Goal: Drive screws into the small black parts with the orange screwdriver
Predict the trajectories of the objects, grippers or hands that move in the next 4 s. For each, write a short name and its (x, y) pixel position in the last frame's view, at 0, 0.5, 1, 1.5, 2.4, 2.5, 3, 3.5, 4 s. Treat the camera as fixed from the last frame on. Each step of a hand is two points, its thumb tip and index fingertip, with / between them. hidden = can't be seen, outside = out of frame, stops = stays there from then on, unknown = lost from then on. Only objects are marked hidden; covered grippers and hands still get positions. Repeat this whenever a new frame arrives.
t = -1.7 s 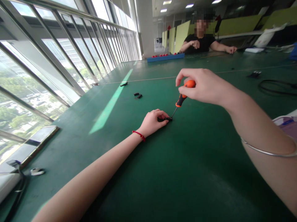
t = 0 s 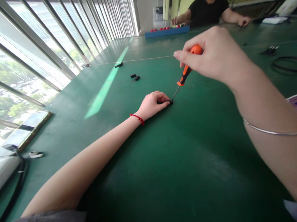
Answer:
left hand: (168, 103)/(169, 103) (168, 103)/(169, 103) (168, 103)/(169, 103) (168, 103)/(169, 103) (163, 104)/(166, 98) (163, 103)/(165, 96) (168, 106)/(168, 98) (167, 106)/(167, 102) (166, 105)/(167, 103)
right hand: (178, 60)/(182, 63) (183, 54)/(182, 49) (176, 53)/(181, 62) (177, 62)/(180, 60) (182, 61)/(183, 66) stops

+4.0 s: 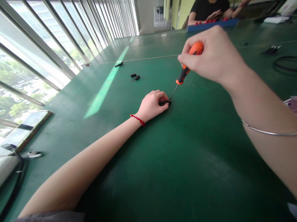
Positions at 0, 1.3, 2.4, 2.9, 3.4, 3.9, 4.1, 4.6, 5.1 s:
right hand: (182, 60)/(185, 65) (177, 57)/(181, 64) (180, 64)/(179, 59) (179, 61)/(182, 65) (178, 63)/(179, 62) (178, 67)/(177, 63) (177, 63)/(179, 65) (176, 62)/(180, 66) (179, 63)/(178, 61)

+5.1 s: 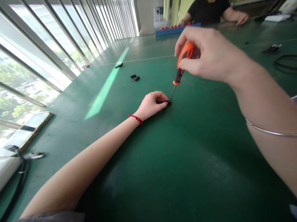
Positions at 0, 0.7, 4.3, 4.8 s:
right hand: (178, 64)/(177, 62) (174, 62)/(181, 67) (176, 65)/(179, 61) (179, 63)/(181, 61)

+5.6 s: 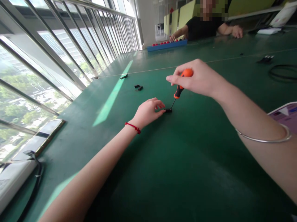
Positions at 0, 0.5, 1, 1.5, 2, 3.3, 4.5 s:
orange and black screwdriver: (180, 88) (185, 79) (176, 106) (176, 108) (175, 107) (181, 104) (180, 104)
small black plastic part: (168, 110) (167, 110) (170, 108) (169, 109) (169, 109) (165, 113) (82, 117)
left hand: (164, 110)/(164, 109) (166, 111)/(167, 111) (167, 109)/(168, 109) (167, 110)/(167, 110) (166, 110)/(166, 110) (167, 115)/(167, 116) (85, 120)/(83, 121)
right hand: (169, 81)/(174, 84) (173, 82)/(176, 90) (173, 111)/(171, 108) (173, 111)/(171, 109) (172, 112)/(170, 108) (178, 108)/(175, 106) (177, 109)/(174, 107)

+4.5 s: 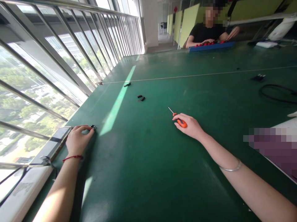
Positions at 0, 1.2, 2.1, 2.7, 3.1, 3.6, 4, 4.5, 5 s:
orange and black screwdriver: (179, 120) (178, 120) (181, 121) (198, 140) (195, 145) stops
small black plastic part: (91, 128) (91, 128) (118, 122) (165, 130) stops
left hand: (93, 130)/(91, 130) (89, 129)/(87, 128) (121, 124)/(120, 122) (168, 131)/(171, 129) stops
right hand: (176, 124)/(173, 122) (176, 124)/(173, 122) (177, 123)/(176, 122) (192, 139)/(194, 135) (189, 144)/(190, 142) (189, 145)/(189, 142) (189, 146)/(189, 142) (190, 146)/(189, 142) (192, 145)/(189, 141)

